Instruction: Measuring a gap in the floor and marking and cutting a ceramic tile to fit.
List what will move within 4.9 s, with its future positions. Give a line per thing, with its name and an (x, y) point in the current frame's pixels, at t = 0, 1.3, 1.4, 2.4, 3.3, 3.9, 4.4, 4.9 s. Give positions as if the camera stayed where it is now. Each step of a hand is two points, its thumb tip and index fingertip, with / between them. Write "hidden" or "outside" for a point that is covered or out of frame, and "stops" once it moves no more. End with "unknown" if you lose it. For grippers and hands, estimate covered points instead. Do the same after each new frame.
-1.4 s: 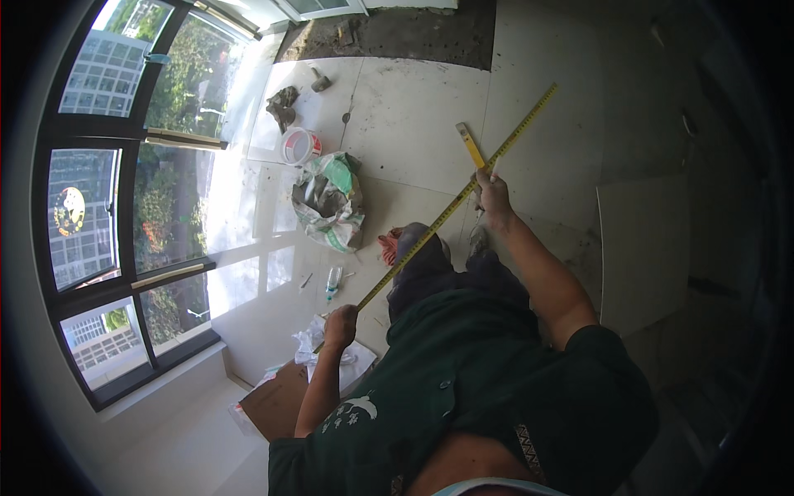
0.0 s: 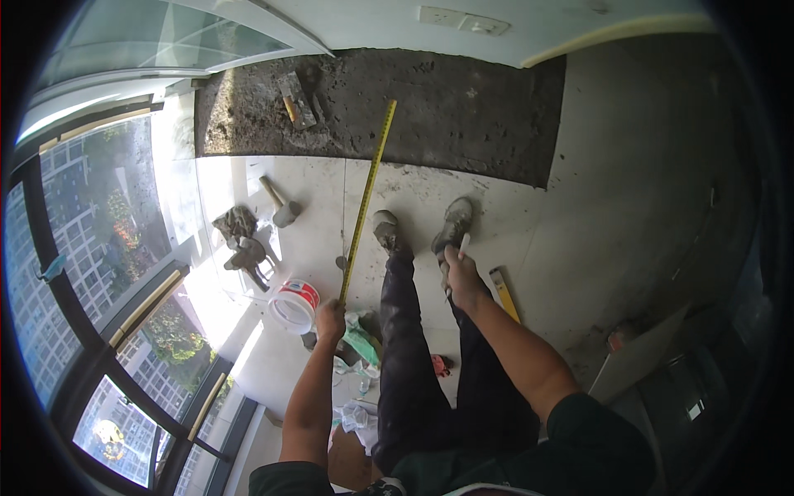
yellow measuring tape strip: (366, 202) (341, 142) (340, 142) (329, 151) (336, 156) (355, 140) (350, 147) (345, 148)
white marker pen: (462, 252) (417, 265) (417, 264) (420, 252) stops
left hand: (341, 306)/(342, 308) (338, 201)/(338, 200) (338, 199)/(339, 198) (333, 193)/(329, 194) (335, 190)/(332, 192) (352, 192)/(349, 193) stops
right hand: (450, 246)/(443, 259) (405, 256)/(402, 267) (406, 256)/(402, 266) (409, 243)/(404, 253) stops

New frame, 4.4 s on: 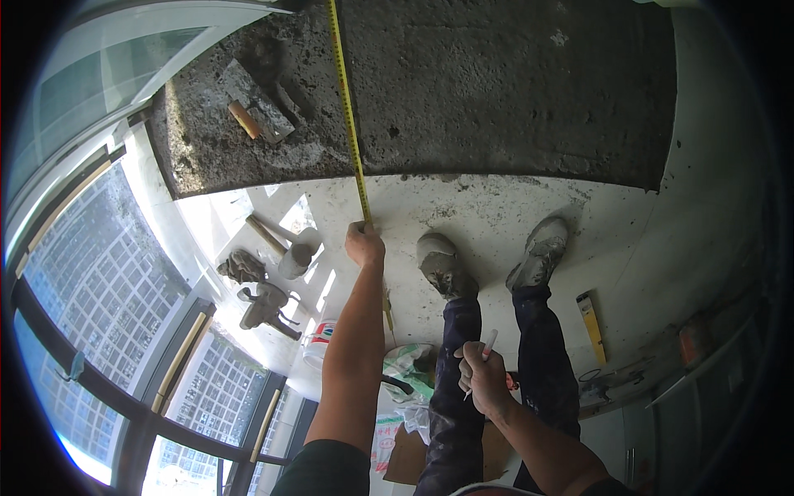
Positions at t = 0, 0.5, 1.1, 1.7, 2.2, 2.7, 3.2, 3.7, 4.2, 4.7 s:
yellow measuring tape strip: (355, 155) (348, 156) (349, 166) (365, 179) (365, 179) (357, 157) (346, 159) (331, 168) (326, 173) (337, 172)
white marker pen: (484, 356) (486, 354) (486, 354) (491, 353) (489, 354) (489, 354) (499, 341) (509, 336) stops
left hand: (368, 225)/(366, 226) (367, 225)/(365, 227) (368, 225)/(365, 226) (371, 222)/(369, 224) (370, 223)/(369, 225) (368, 222)/(366, 223) (368, 226)/(363, 229) (361, 226)/(356, 229) (350, 227)/(344, 230) (361, 227)/(354, 230)
right hand: (466, 344)/(461, 357) (467, 344)/(462, 356) (468, 341)/(462, 355) (477, 340)/(468, 355) (474, 342)/(466, 357) (472, 340)/(465, 355) (482, 328)/(470, 344) (492, 323)/(478, 339) unknown

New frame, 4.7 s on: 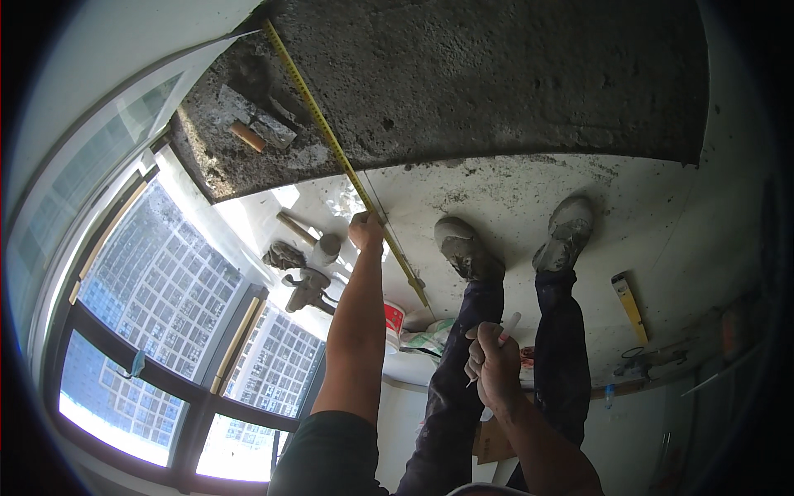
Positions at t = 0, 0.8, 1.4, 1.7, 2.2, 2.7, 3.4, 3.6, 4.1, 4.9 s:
yellow measuring tape strip: (344, 161) (351, 177) (343, 156) (336, 155) (455, 137) (541, 138) (561, 149) (570, 148) (575, 157) (576, 158)
white marker pen: (500, 341) (498, 342) (492, 344) (486, 345) (501, 328) (538, 216) (570, 194) (577, 177) stops
left hand: (374, 212)/(369, 215) (368, 210)/(365, 212) (366, 209)/(363, 211) (364, 210)/(361, 211) (429, 231)/(426, 229) (526, 222)/(525, 220) (501, 271)/(499, 266) (502, 268)/(499, 258) (505, 271)/(500, 254) (502, 290)/(500, 275)
right hand: (485, 322)/(472, 338) (481, 326)/(469, 341) (473, 326)/(465, 340) (468, 330)/(458, 344) (489, 317)/(481, 328) (531, 215)/(536, 211) (568, 195)/(570, 194) (573, 179)/(578, 180) stops

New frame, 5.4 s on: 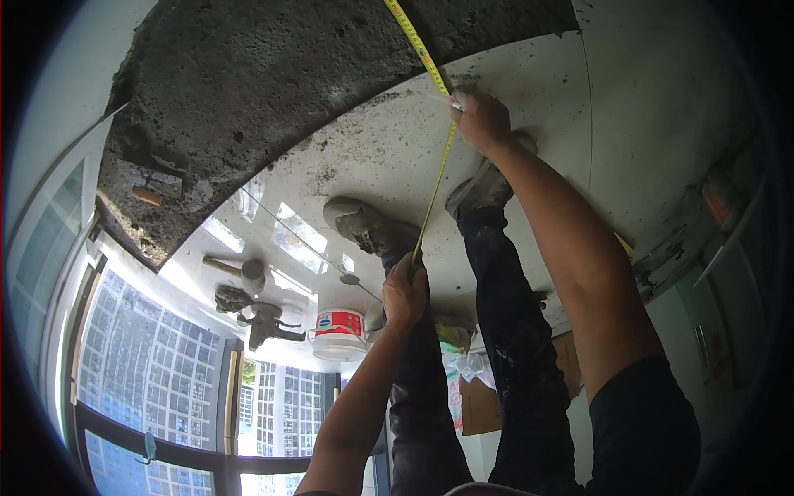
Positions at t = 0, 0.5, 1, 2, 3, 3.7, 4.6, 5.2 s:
yellow measuring tape strip: (442, 87) (449, 97) (489, 123) hidden hidden hidden hidden hidden
white marker pen: (454, 104) (459, 110) (503, 160) hidden hidden hidden hidden hidden
left hand: (421, 271)/(413, 254) (409, 343)/(394, 328) (386, 363)/(386, 355) (654, 299)/(648, 271) unknown
right hand: (452, 104)/(460, 104) (457, 113)/(464, 110) (500, 160)/(506, 160) unknown

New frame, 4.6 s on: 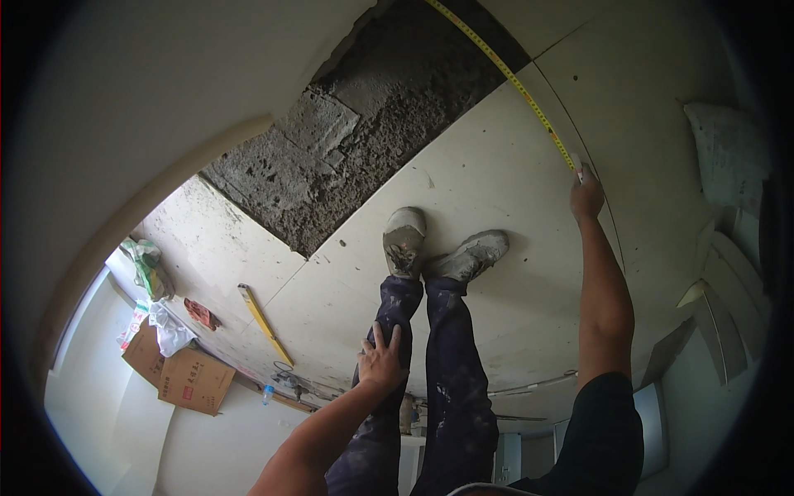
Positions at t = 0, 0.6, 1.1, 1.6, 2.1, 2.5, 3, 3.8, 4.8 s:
yellow measuring tape strip: (546, 124) (545, 131) (554, 141) (555, 144) (552, 135) (491, 168) (469, 169) (482, 178) (376, 341)
white marker pen: (579, 171) (567, 163) (568, 163) (567, 163) (570, 164) (527, 212) (503, 209) (506, 208) (495, 376)
right hand: (577, 170)/(579, 164) (570, 169)/(571, 164) (568, 165)/(571, 167) (569, 168)/(571, 167) (571, 167)/(572, 165) (527, 213)/(530, 209) (505, 213)/(510, 212) (506, 215)/(511, 210) (492, 372)/(500, 371)

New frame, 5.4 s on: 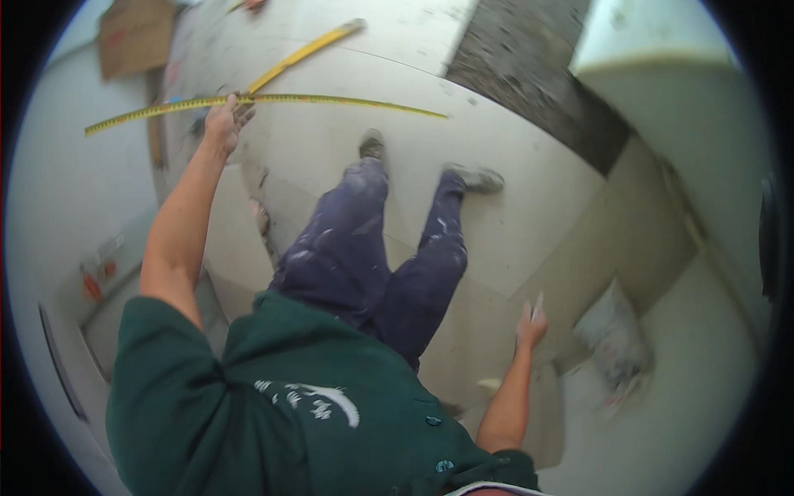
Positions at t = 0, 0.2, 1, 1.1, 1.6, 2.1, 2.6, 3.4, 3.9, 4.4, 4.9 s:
yellow measuring tape strip: (267, 98) (160, 158) (279, 360) (319, 378) (326, 360) (286, 364) (272, 362) (231, 302) (220, 277) stops
white marker pen: (537, 308) (519, 351) (603, 197) (586, 181) (429, 211) (308, 229) (232, 285) (218, 271) (212, 248) (212, 247) (206, 236)
left hand: (233, 96)/(240, 93) (154, 157)/(158, 151) (271, 360)/(285, 362) (315, 371)/(329, 371) (327, 364)/(332, 364) (283, 363)/(286, 361) (266, 354)/(268, 351) (228, 297)/(230, 295) (221, 277)/(222, 276) stops
right hand: (525, 304)/(529, 307) (506, 348)/(510, 357) (578, 218)/(593, 223) (570, 207)/(587, 209) (420, 228)/(450, 234) (307, 241)/(321, 231) (235, 290)/(240, 284) (217, 275)/(220, 269) (212, 250)/(209, 241) (212, 248)/(208, 242) (207, 238)/(203, 232)

